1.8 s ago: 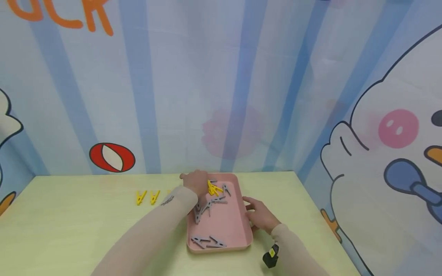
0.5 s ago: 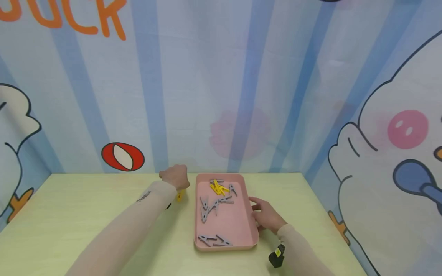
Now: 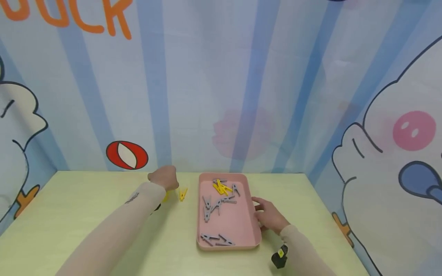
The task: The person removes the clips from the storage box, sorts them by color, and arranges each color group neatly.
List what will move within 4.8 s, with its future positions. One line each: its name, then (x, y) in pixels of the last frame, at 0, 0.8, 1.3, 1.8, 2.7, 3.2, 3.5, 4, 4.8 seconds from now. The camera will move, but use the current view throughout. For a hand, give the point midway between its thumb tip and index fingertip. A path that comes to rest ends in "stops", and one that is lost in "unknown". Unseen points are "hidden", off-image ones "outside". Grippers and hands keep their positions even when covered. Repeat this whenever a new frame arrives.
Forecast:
left hand: (178, 179) (153, 183) (148, 187) (149, 189) (152, 181) (172, 172) (185, 173) (206, 179) (220, 180)

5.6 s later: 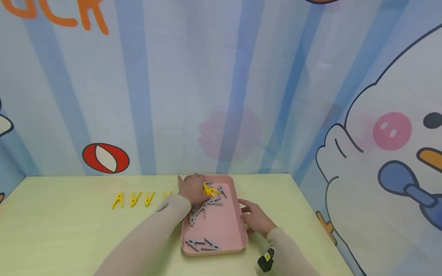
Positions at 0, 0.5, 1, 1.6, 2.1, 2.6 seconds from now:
yellow clip: (207, 189) (206, 188) (206, 189) (202, 186) (191, 182) (178, 183)
left hand: (209, 183) (209, 184) (208, 185) (205, 181) (195, 178) (183, 181)

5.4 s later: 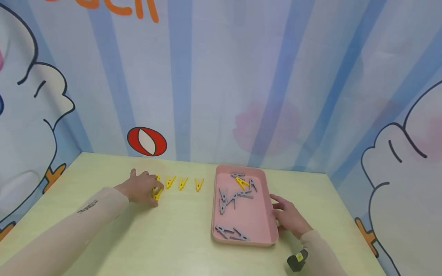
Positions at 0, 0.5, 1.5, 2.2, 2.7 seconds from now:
left hand: (165, 192) (166, 186) (201, 177) (229, 179) (240, 180)

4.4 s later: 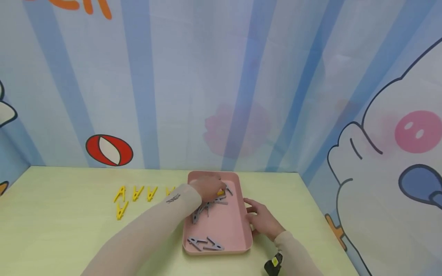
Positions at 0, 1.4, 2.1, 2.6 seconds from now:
yellow clip: (220, 192) (218, 187) (198, 193) (185, 191)
left hand: (222, 188) (220, 183) (207, 180) (194, 180)

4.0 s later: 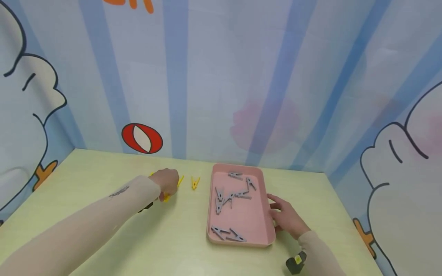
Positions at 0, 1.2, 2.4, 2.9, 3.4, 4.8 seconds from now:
left hand: (176, 185) (175, 185) (204, 180) (224, 181) (227, 186) (227, 184)

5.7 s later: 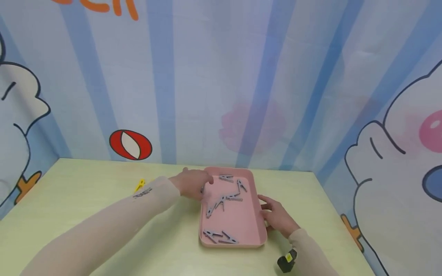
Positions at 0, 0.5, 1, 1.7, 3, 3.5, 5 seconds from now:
gray clip: (202, 189) (191, 193) (178, 198) (171, 205) hidden (168, 204) (168, 204)
left hand: (209, 185) (198, 188) (187, 193) (180, 197) (190, 191) (202, 194) (216, 206)

